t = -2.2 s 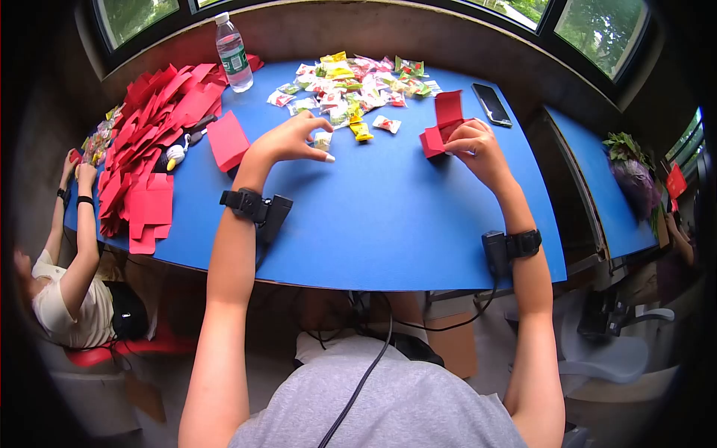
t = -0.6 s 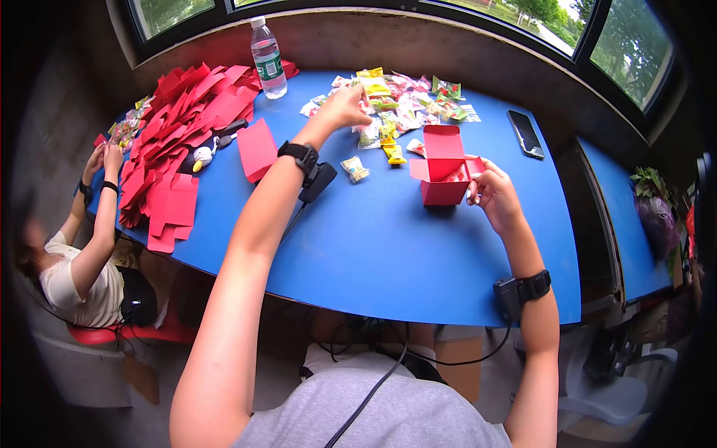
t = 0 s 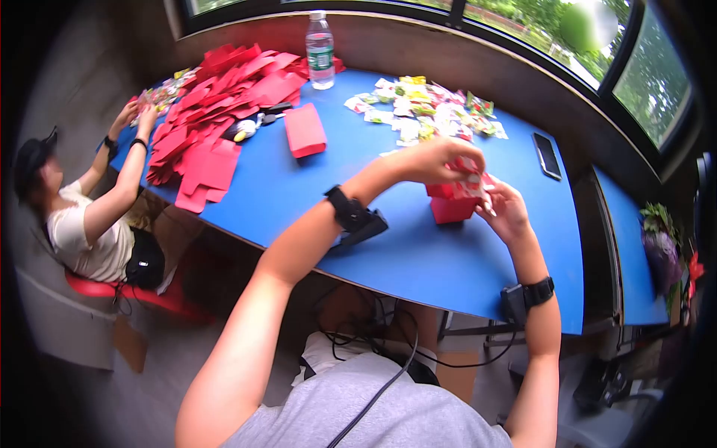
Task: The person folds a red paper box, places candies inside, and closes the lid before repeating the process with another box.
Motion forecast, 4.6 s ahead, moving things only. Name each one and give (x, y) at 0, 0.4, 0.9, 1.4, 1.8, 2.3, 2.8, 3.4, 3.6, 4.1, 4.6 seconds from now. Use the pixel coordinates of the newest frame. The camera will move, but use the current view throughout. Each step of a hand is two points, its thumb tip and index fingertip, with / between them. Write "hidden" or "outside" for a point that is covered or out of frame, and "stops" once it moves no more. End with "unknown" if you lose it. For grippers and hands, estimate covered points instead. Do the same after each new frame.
red paper box: (454, 199) (455, 205) (454, 202) (451, 205) (451, 199) (452, 196) (449, 196) (431, 188) (432, 192) stops
pink translucent snack packet: hidden hidden hidden hidden hidden hidden hidden (443, 80) (437, 91) (413, 82) (380, 80)
red and white wrapped candy: (468, 177) (463, 192) (456, 187) (460, 199) (458, 200) (455, 200) hidden hidden hidden hidden hidden
left hand: (468, 181)/(477, 172) (469, 191)/(471, 180) (452, 176)/(459, 171) (457, 187)/(468, 190) (444, 206)/(447, 203) (418, 224)/(425, 183) (432, 231)/(471, 153) (436, 189)/(455, 154) (435, 191)/(453, 160) stops
right hand: (492, 184)/(480, 183) (492, 189)/(475, 177) (491, 188)/(474, 176) (487, 186)/(473, 177) (487, 192)/(477, 184) (483, 196)/(485, 194) (474, 193)/(471, 190) (433, 106)/(434, 93) (435, 98)/(437, 97) (413, 67)/(409, 70) (385, 71)/(382, 71)

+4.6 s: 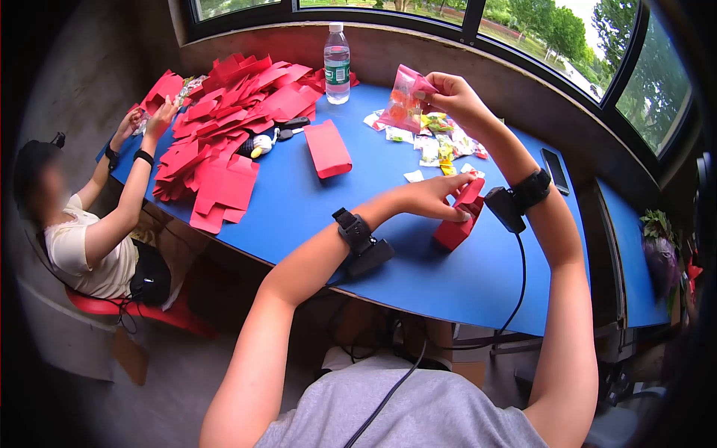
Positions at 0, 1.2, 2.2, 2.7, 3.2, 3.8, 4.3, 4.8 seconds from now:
red paper box: (460, 218) (468, 216) (459, 213) (461, 213) (460, 209) (460, 202) (453, 200) (414, 180)
pink translucent snack packet: (406, 100) (368, 142) stops
whitish clear candy packet: hidden hidden hidden hidden hidden (423, 104) (468, 110) (457, 183)
left hand: (469, 219)/(479, 183) (471, 227)/(495, 204) (466, 211)/(482, 194) (462, 210)/(483, 202) (459, 221)/(489, 207) (454, 216)/(487, 197) (446, 209)/(476, 187) (410, 184)/(436, 153)
right hand: (419, 93)/(415, 93) (476, 197)/(465, 188) (458, 222)/(459, 189) (458, 223)/(457, 199) (463, 221)/(461, 199) (430, 107)/(432, 106) (476, 111)/(476, 113) (472, 194)/(468, 191)

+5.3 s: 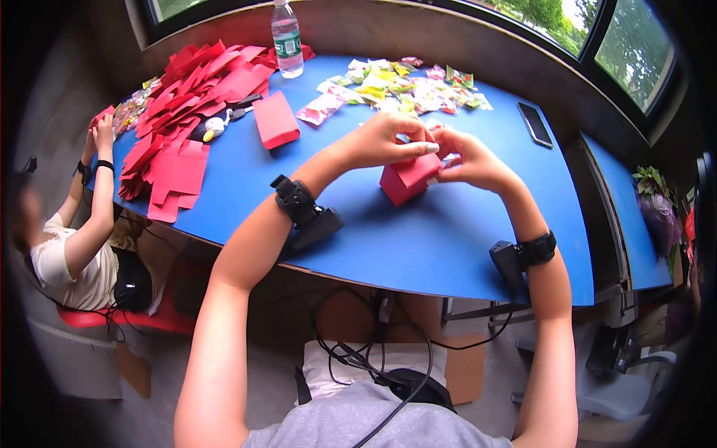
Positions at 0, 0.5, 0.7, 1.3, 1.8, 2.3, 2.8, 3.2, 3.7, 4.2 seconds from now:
red paper box: (410, 177) (471, 139) (498, 145) (510, 145) stops
red paper box: (276, 120) (276, 120) (276, 124) (457, 115) (492, 116) (496, 119) (495, 119) (492, 123) (487, 125) (481, 132)
whitish clear candy packet: (429, 144) (438, 150) (438, 150) (438, 150) (438, 150) (438, 150) (355, 53) (328, 59) (296, 68) (352, 113)
left hand: (429, 151)/(415, 153) (316, 103)/(294, 71) (278, 154)/(280, 100) (450, 106)/(449, 97) (450, 90)/(475, 120) (420, 146)/(437, 135) (344, 59)/(356, 61) (278, 76)/(280, 74) (291, 76)/(298, 75) (245, 108)/(239, 105)
right hand: (432, 181)/(424, 141) (479, 153)/(481, 125) (501, 154)/(512, 139) (445, 163)/(479, 83) (482, 151)/(509, 89) (486, 141)/(487, 118) (485, 143)/(486, 124) (484, 146)/(481, 130) (480, 151)/(479, 133) (475, 157)/(471, 135)

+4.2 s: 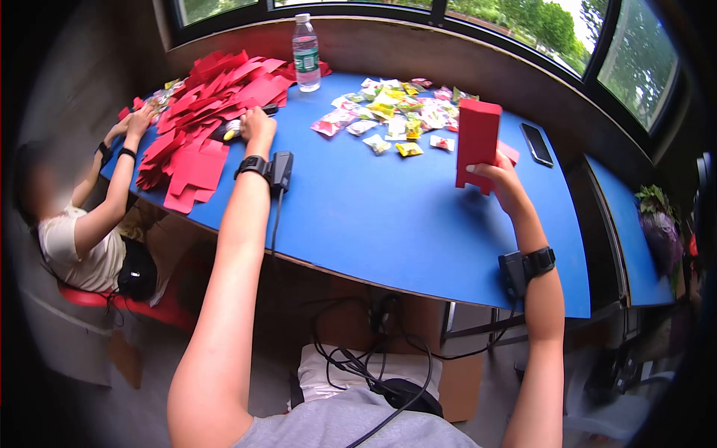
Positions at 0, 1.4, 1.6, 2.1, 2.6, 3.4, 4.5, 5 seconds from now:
red paper box: (477, 146) (464, 156) (464, 159) (467, 133) (470, 175) (465, 176) (453, 154) (452, 158)
plush duck keychain with keys: (232, 129) (522, 86) (565, 121) (548, 156) stops
left hand: (263, 116)/(258, 113) (515, 51)/(505, 49) (567, 88)/(564, 91) (545, 127)/(546, 129) (544, 97)/(526, 94) (448, 175)/(474, 148) (425, 148)/(436, 133) (378, 155)/(384, 139)
right hand: (472, 169)/(469, 150) (464, 178)/(450, 168) (462, 180)/(451, 172) (473, 178)/(463, 168) (466, 179)/(454, 170) (482, 151)/(462, 172) (452, 175)/(471, 135) (449, 178)/(461, 146)

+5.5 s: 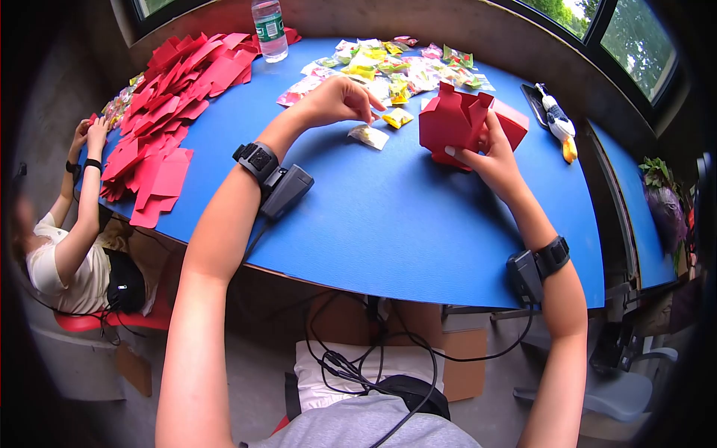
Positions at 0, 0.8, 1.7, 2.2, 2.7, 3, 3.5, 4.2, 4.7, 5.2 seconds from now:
red paper box: (454, 127) (474, 129) (468, 118) (465, 124) (465, 132) (451, 136) (459, 124) (445, 126) (458, 121) (454, 125)
left hand: (361, 121)/(369, 122) (453, 199)/(452, 112) (439, 146)/(452, 91) (448, 137)/(456, 107) (444, 126)/(443, 113) (440, 124)/(440, 114) (447, 120)/(437, 125) (425, 120)/(434, 129) (442, 116)/(442, 127) (438, 117)/(434, 124)
right hand: (450, 151)/(463, 112) (477, 129)/(485, 99) (470, 138)/(484, 88) (466, 140)/(473, 112) (468, 132)/(485, 105) (449, 154)/(450, 118) (461, 141)/(465, 109) (455, 144)/(454, 109) (468, 139)/(467, 104) (459, 144)/(451, 109)

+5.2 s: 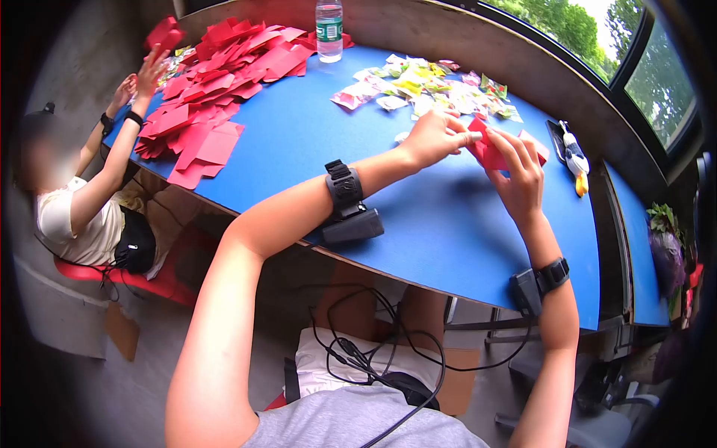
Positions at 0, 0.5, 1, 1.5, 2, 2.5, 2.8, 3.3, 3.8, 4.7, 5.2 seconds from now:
red paper box: (488, 146) (490, 147) (496, 144) (494, 152) (495, 161) (493, 163) (508, 154) (493, 188) (466, 134) (474, 172) (474, 177)
left hand: (476, 137)/(471, 142) (484, 144)/(455, 115) (484, 135)/(489, 131) (479, 142)/(482, 137) (490, 148)/(492, 138) (495, 154)/(496, 143) (495, 155)/(496, 131) (471, 196)/(510, 144) (462, 120)/(465, 123) (469, 140)/(471, 138) (470, 152)/(461, 155)
right hand: (490, 162)/(490, 131) (489, 161)/(495, 136) (494, 160)/(506, 141) (480, 171)/(501, 137) (474, 188)/(497, 132) (468, 187)/(502, 135) (474, 176)/(520, 128) (521, 141)/(484, 141) (476, 173)/(499, 125) (471, 201)/(486, 128) (474, 189)/(491, 144)

